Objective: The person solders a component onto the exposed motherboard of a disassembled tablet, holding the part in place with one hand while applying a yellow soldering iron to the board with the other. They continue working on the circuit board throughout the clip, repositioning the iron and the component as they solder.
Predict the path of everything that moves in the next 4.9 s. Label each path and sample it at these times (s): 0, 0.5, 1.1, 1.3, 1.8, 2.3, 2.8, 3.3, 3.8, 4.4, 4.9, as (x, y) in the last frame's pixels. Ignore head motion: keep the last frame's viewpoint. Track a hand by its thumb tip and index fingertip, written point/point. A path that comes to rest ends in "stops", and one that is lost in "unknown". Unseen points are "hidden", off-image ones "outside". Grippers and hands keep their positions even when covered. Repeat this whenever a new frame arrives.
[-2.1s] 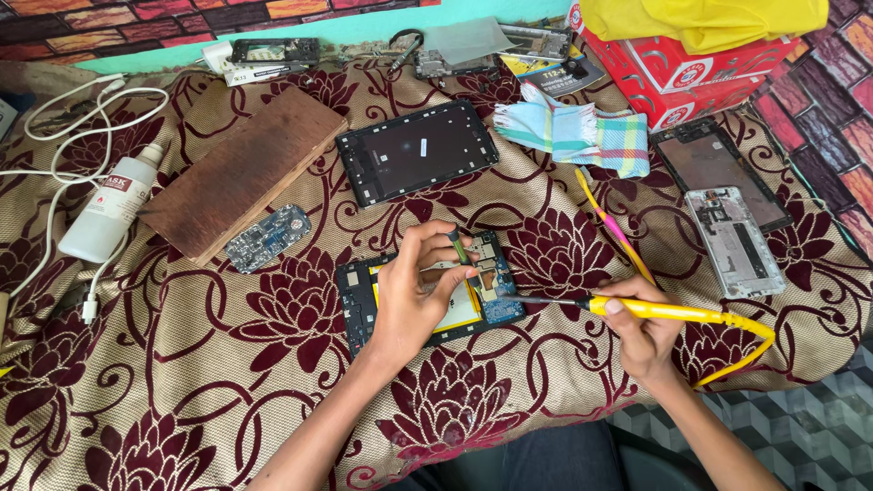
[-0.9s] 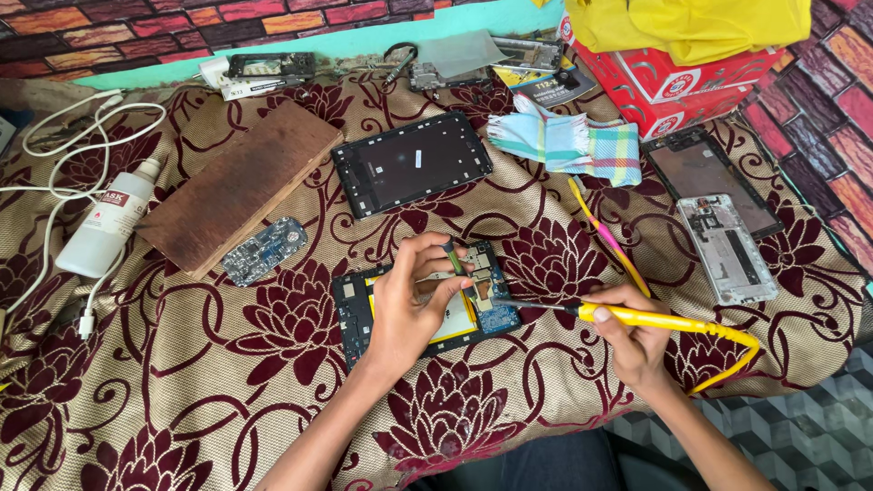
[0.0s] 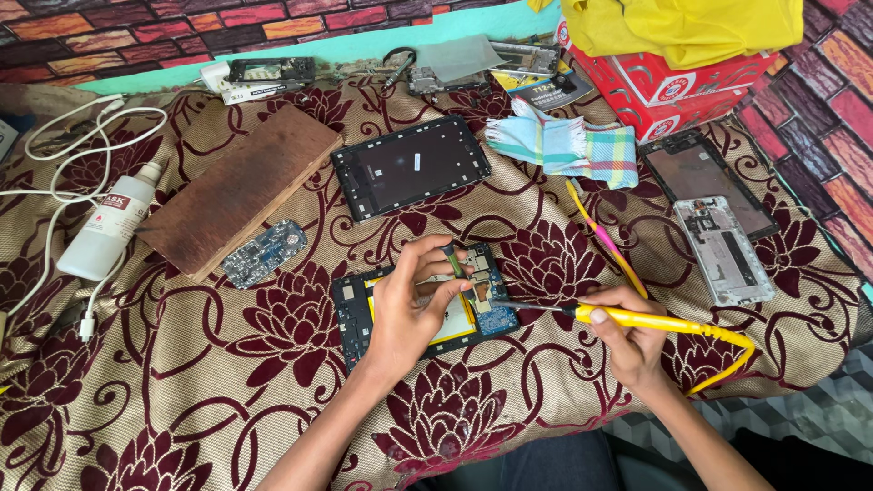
left hand: (461, 281)/(450, 241) (457, 280)/(447, 245) (458, 278)/(446, 243) (456, 278)/(441, 248) (455, 278)/(437, 251) (457, 278)/(443, 259) stops

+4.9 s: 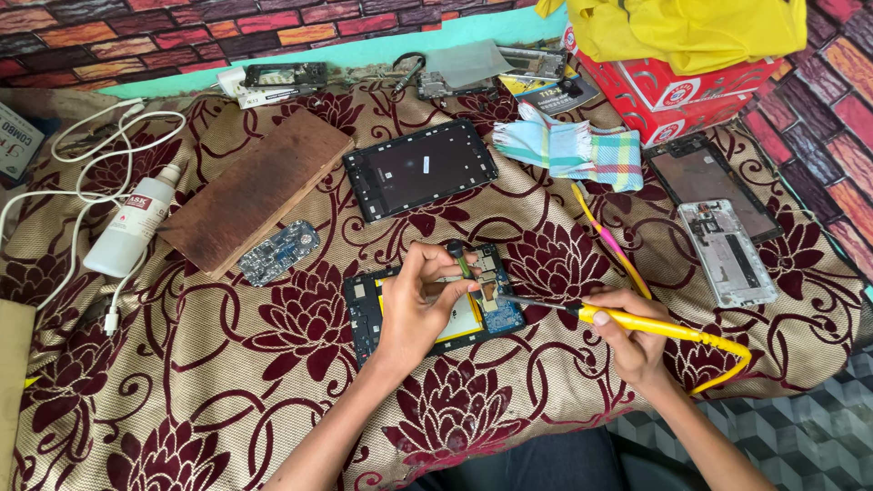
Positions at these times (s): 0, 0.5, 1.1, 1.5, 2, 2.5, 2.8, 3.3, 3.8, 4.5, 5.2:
left hand: (465, 278)/(450, 263) (467, 280)/(451, 266) (467, 280)/(451, 265) (467, 279)/(450, 264) (466, 279)/(450, 265) (465, 278)/(451, 265) (464, 278)/(444, 257) (469, 282)/(454, 236) (472, 281)/(463, 236) stops

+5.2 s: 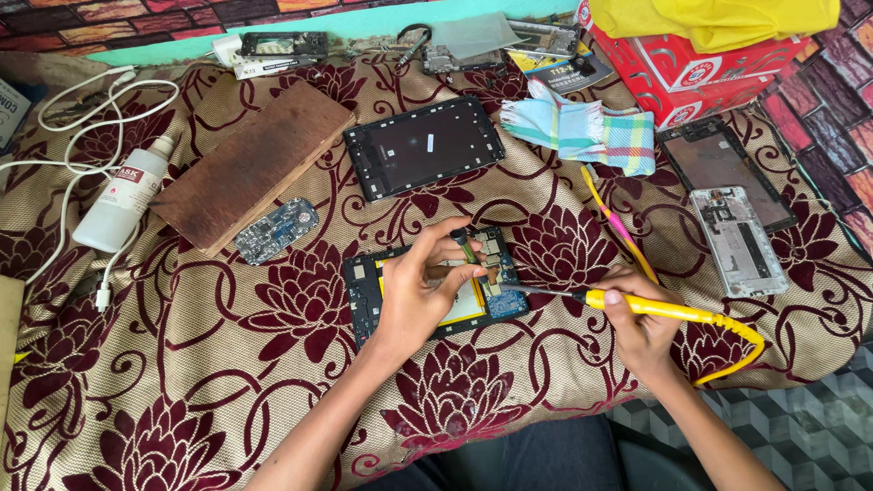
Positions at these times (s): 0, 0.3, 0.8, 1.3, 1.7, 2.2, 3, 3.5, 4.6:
yellow soldering iron: (625, 303) (627, 303) (628, 303) (629, 303) (630, 304) (632, 305) (634, 304) (633, 304) (629, 224)
small green and black screwdriver: (469, 252) (469, 251) (469, 252) (469, 250) (471, 252) (474, 253) (473, 252) (472, 253) (428, 218)
left hand: (475, 266)/(468, 218) (475, 265)/(466, 219) (476, 268)/(468, 220) (469, 265)/(469, 214) (472, 268)/(472, 218) (477, 266)/(473, 219) (479, 267)/(473, 220) (477, 267)/(471, 220) (435, 228)/(429, 199)
right hand: (608, 292)/(597, 287) (610, 292)/(599, 288) (612, 291)/(600, 288) (613, 293)/(600, 289) (614, 293)/(603, 290) (616, 294)/(606, 293) (620, 293)/(606, 290) (618, 294)/(607, 292) (611, 213)/(605, 232)

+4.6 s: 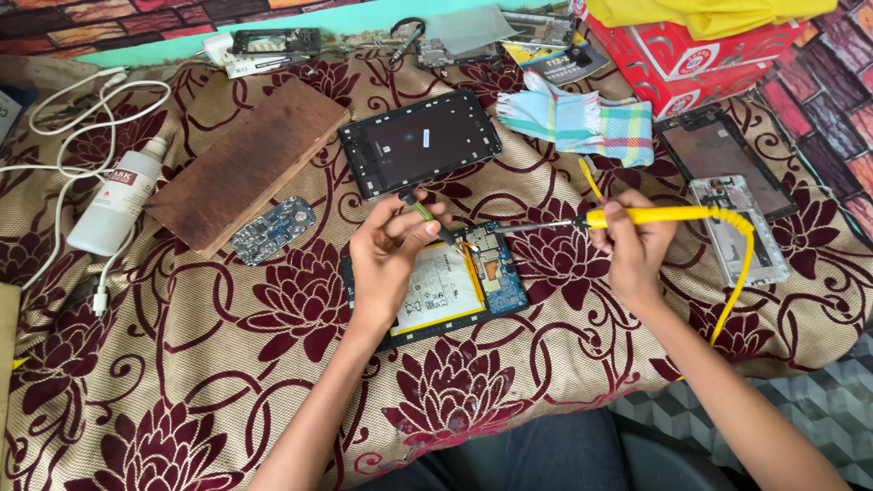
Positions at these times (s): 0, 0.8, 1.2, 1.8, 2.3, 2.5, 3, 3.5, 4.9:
yellow soldering iron: (628, 215) (628, 236) stops
small green and black screwdriver: (426, 214) (454, 232) stops
left hand: (433, 224)/(425, 195) (462, 242)/(450, 232) (461, 242)/(449, 232) (460, 242)/(449, 234) (459, 241)/(451, 232) (456, 235)/(448, 222) stops
right hand: (610, 205)/(604, 225) (618, 224)/(611, 239) (616, 223)/(610, 240) (618, 224)/(611, 239) (618, 224)/(610, 239) (618, 223)/(611, 241) (617, 224)/(608, 237) (619, 223)/(612, 240) (620, 224)/(615, 241)

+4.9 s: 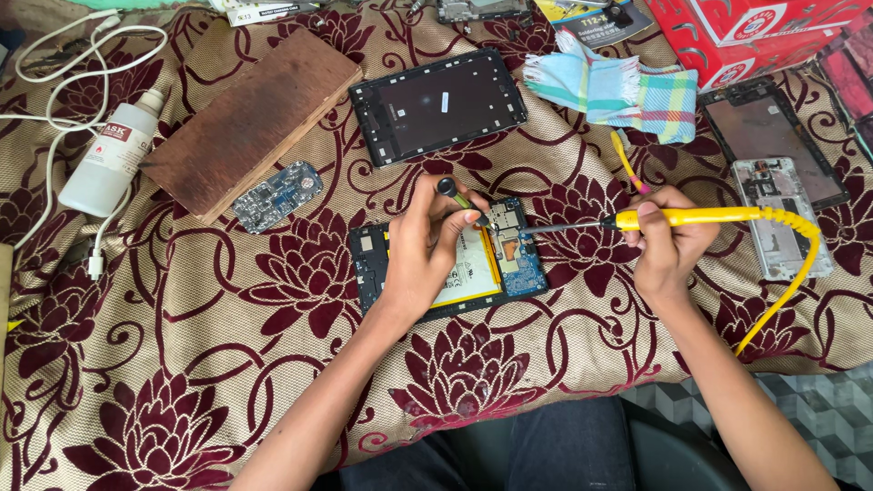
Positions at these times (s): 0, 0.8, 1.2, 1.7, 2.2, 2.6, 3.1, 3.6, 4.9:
small green and black screwdriver: (465, 205) (466, 205) (466, 204) (465, 205) (467, 206) (469, 205) (470, 206) (468, 182) (446, 181)
left hand: (469, 210)/(461, 194) (472, 211)/(462, 195) (471, 211)/(461, 195) (471, 212)/(463, 195) (472, 213)/(464, 197) (473, 214)/(467, 197) (473, 213)/(467, 194) (472, 190)/(467, 177) (452, 189)/(445, 178)
right hand: (646, 205)/(638, 223) (649, 204)/(638, 220) (648, 204)/(638, 220) (648, 203)/(636, 219) (650, 202)/(637, 220) (648, 190)/(638, 207) (638, 191)/(633, 211) stops

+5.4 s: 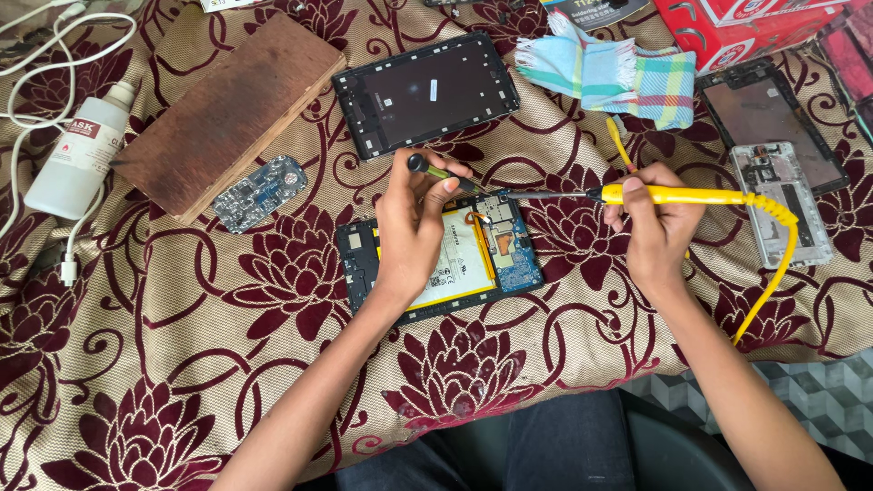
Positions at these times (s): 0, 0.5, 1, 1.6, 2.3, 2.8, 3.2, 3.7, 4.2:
yellow soldering iron: (641, 195) (643, 192) (638, 194) (635, 147) (633, 144) (642, 168) (640, 177) (643, 191) (640, 192)
right hand: (630, 179)/(625, 200) (633, 176)/(627, 199) (621, 179)/(620, 190) (623, 133)/(619, 163) (600, 139)/(606, 150) (610, 174)/(612, 162) (617, 181)/(610, 159) (626, 183)/(619, 176) (623, 185)/(617, 178)

